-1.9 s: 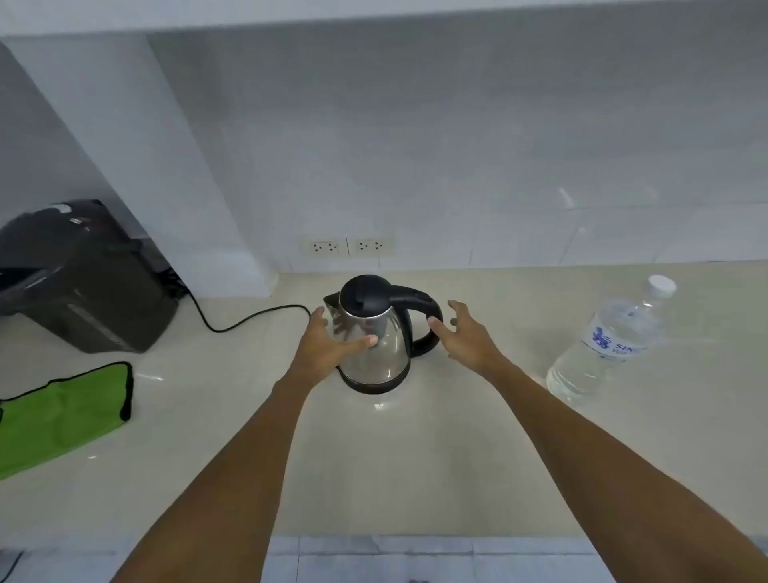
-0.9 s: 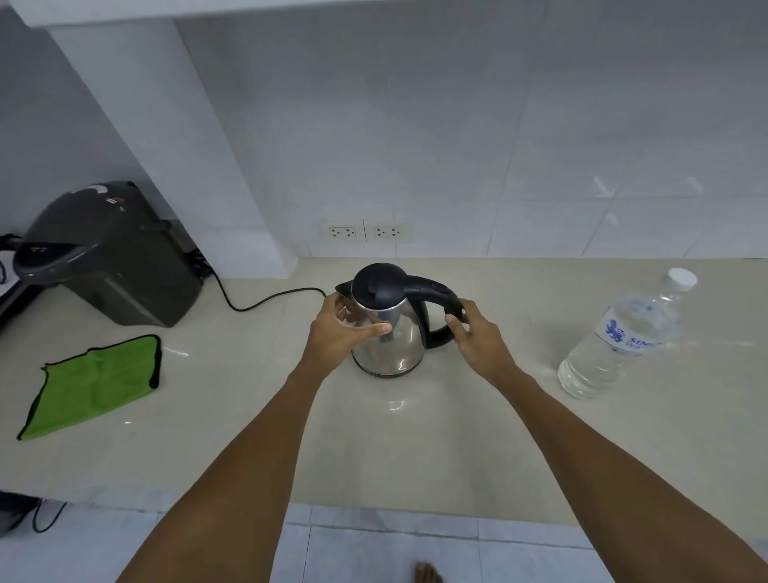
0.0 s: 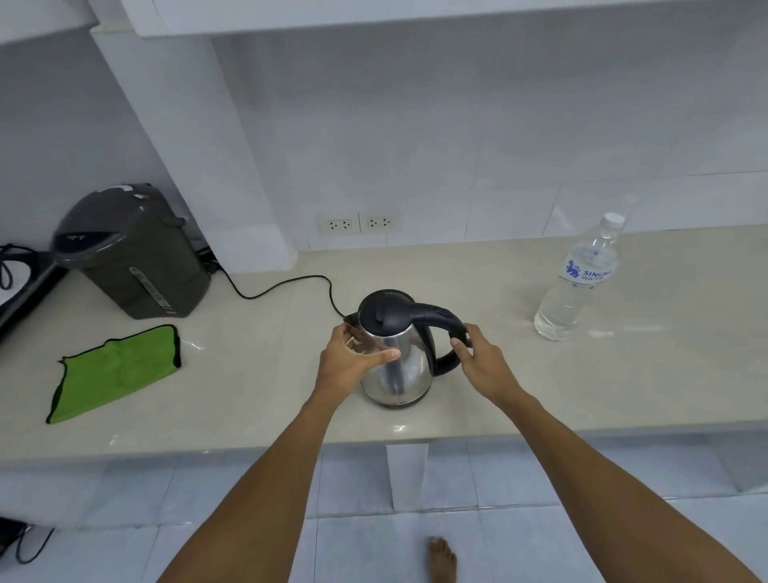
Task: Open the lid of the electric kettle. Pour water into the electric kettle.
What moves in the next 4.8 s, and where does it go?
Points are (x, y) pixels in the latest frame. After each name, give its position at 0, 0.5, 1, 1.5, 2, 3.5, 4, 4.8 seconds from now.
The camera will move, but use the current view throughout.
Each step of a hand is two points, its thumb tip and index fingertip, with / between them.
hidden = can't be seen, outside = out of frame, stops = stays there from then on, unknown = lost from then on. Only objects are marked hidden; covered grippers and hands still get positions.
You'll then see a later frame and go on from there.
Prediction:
left hand: (398, 357)/(366, 333) (407, 352)/(368, 323) (408, 352)/(366, 326) (408, 350)/(366, 326) (407, 350)/(365, 325) (405, 356)/(366, 327) (406, 350)/(356, 308) (573, 325)/(536, 251)
right hand: (456, 339)/(454, 333) (457, 336)/(456, 326) (376, 300)/(395, 278) (385, 308)/(396, 290) (392, 294)/(399, 283) (463, 300)/(456, 291) (483, 300)/(473, 297) (588, 309)/(610, 266)

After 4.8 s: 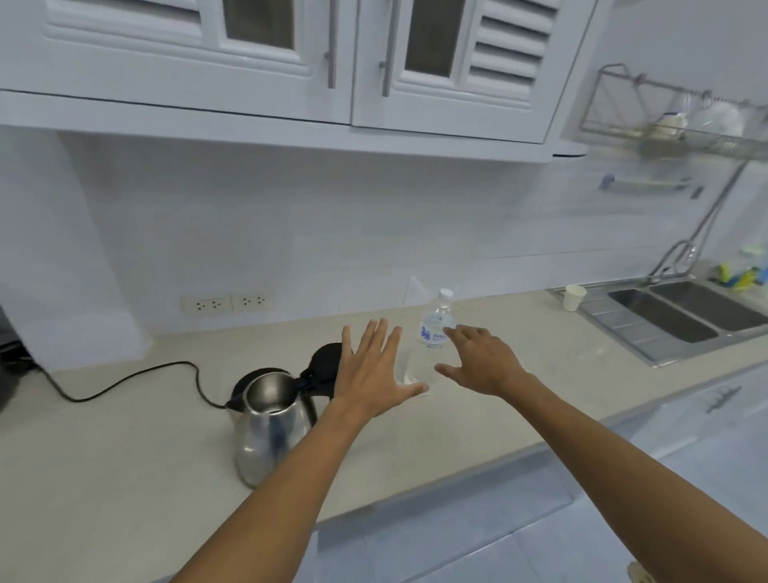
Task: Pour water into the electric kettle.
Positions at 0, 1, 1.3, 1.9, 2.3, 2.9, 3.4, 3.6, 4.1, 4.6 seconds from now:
clear plastic water bottle: (432, 343) (438, 335) (442, 334) (437, 375) (364, 443) (189, 507) (148, 494) (148, 491) stops
white bottle cap: (445, 293) (447, 290) (456, 289) (451, 305) (384, 338) (299, 360) (311, 368) stops
left hand: (427, 380)/(394, 322) (451, 347)/(425, 332) (456, 347)/(430, 334) (457, 382)/(431, 355) (393, 436)/(366, 391) (236, 492)/(225, 442) (204, 475)/(198, 442) (199, 479)/(196, 446) (197, 478)/(204, 442) (202, 480)/(207, 444)
right hand: (437, 365)/(447, 329) (439, 293)/(453, 294) (446, 292)/(459, 296) (433, 308)/(449, 316) (370, 342)/(373, 351) (302, 363)/(290, 360) (311, 372)/(300, 368) stops

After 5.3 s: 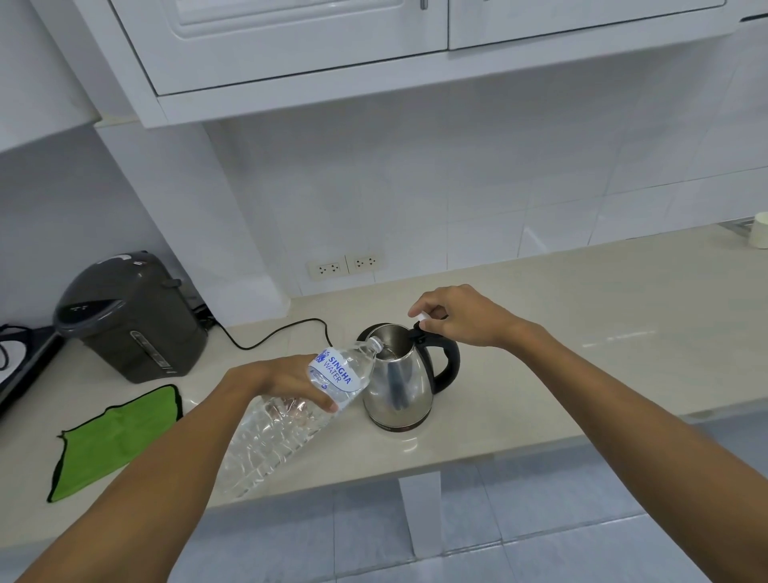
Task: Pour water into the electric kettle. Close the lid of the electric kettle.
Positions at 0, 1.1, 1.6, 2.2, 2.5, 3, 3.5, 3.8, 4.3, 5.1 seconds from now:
clear plastic water bottle: (298, 412) (319, 414) (357, 416) (370, 416) (367, 416) (369, 425) (462, 400) (526, 356) (571, 292) (567, 276)
white bottle cap: (424, 317) (424, 314) (399, 318) (411, 328) (400, 326) (389, 332) (469, 326) (542, 292) (590, 239) (583, 227)
left hand: (337, 410)/(340, 382) (355, 409)/(352, 376) (389, 420)/(372, 369) (403, 421)/(386, 372) (402, 415)/(383, 365) (403, 418)/(375, 382) (496, 405)/(458, 369) (562, 372)/(516, 330) (598, 307)/(567, 275) (586, 293)/(556, 269)
right hand: (423, 321)/(412, 318) (424, 321)/(418, 311) (400, 322)/(394, 309) (424, 328)/(408, 320) (392, 313)/(430, 323) (372, 335)/(405, 349) (441, 385)/(457, 339) (514, 344)/(532, 310) (566, 281)/(577, 256) (561, 264)/(580, 236)

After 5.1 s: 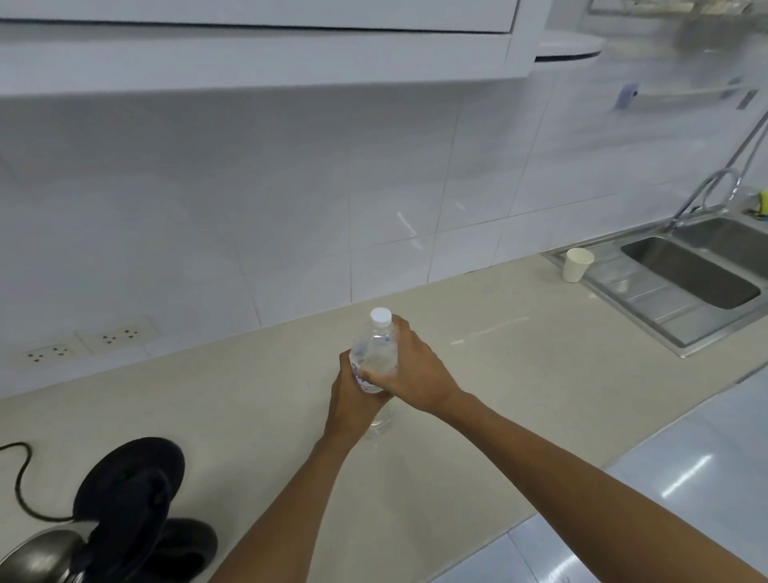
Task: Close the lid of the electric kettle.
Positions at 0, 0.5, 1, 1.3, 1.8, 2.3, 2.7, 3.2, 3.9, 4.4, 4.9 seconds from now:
steel electric kettle with black lid and handle: (78, 565) (78, 565) (78, 565) (78, 565) (78, 565) outside outside outside outside (121, 572) (120, 571)
left hand: (399, 389)/(367, 354) (392, 405)/(347, 358) (356, 511)/(315, 418) outside/(218, 487) outside outside outside outside outside outside outside
right hand: (355, 370)/(385, 318) (373, 397)/(413, 342) (332, 500)/(374, 408) outside/(296, 468) outside/(131, 517) outside/(64, 481) outside outside outside outside/(190, 489) (154, 566)/(170, 539)

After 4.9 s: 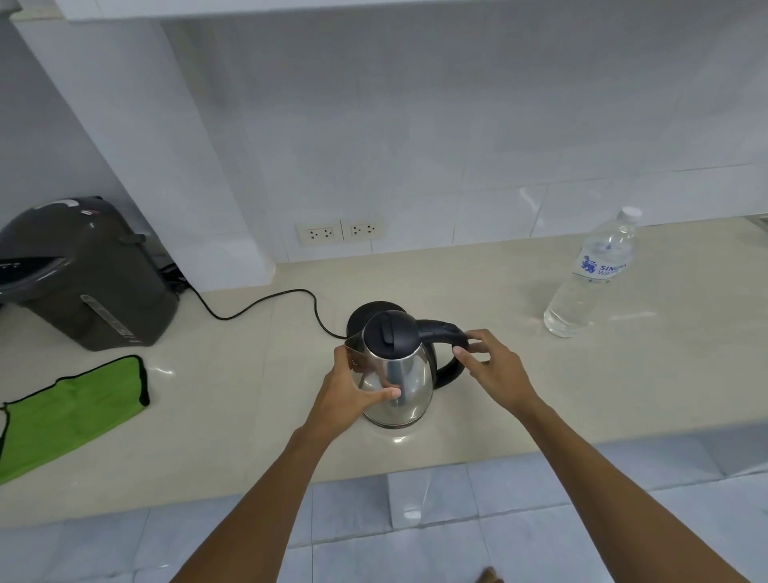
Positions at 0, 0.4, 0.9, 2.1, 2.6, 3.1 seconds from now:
steel electric kettle with black lid and handle: (396, 368) (389, 346) (378, 291) (378, 301) stops
left hand: (400, 393)/(363, 355) (391, 371)/(351, 330) (382, 300)/(346, 271) (381, 308)/(350, 282) stops
right hand: (456, 348)/(461, 338) (454, 324)/(459, 316) (435, 258)/(439, 254) (429, 267)/(432, 268) (428, 250)/(424, 265) (427, 251)/(424, 265)

